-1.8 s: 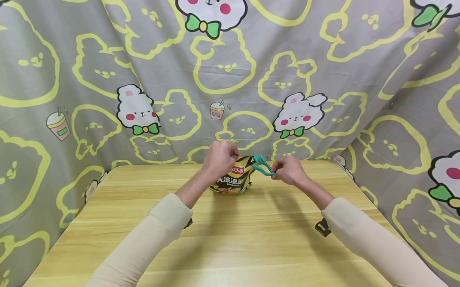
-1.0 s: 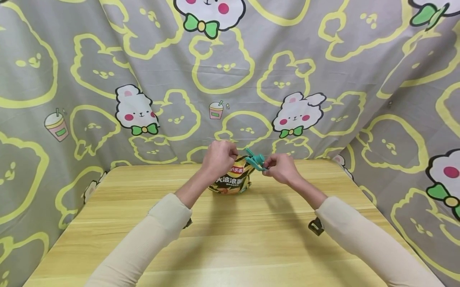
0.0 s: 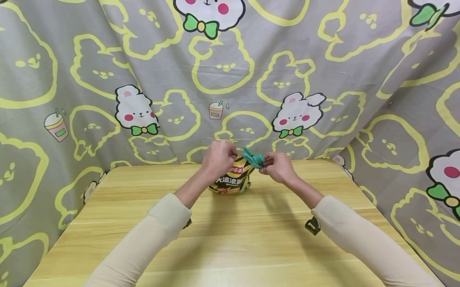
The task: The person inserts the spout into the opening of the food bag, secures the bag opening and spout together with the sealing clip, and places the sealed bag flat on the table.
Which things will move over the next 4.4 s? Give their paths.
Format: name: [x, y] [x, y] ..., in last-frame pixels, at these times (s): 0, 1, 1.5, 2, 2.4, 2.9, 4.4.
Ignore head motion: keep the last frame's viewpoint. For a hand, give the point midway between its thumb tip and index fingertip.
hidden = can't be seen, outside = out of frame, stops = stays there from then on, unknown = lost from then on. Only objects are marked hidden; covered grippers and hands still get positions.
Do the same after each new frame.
left hand: [233, 157] [234, 157] [233, 157] [241, 153] [244, 154] stops

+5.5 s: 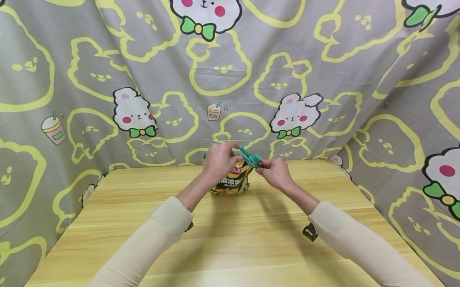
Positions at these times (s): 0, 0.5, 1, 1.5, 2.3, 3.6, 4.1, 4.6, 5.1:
right hand: [256, 167] [257, 168] [257, 168] [257, 169] [256, 169] [247, 165] stops

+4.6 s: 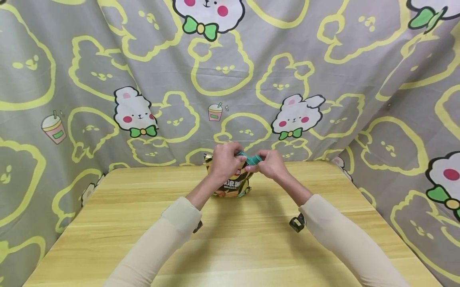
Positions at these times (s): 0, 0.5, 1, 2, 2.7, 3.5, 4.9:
left hand: [246, 156] [248, 156] [244, 160] [215, 155] [205, 174] [212, 189] [215, 185]
right hand: [249, 166] [251, 165] [253, 167] [268, 174] [263, 184] [249, 186] [245, 178]

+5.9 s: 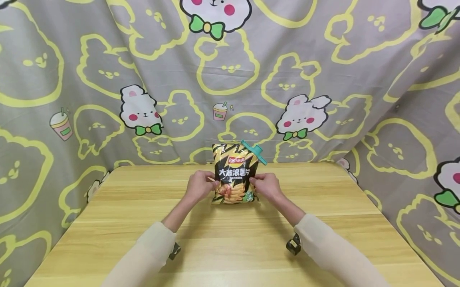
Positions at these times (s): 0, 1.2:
black and yellow chip bag: [235, 174] [239, 184]
teal sealing clip with spout: [254, 151] [257, 160]

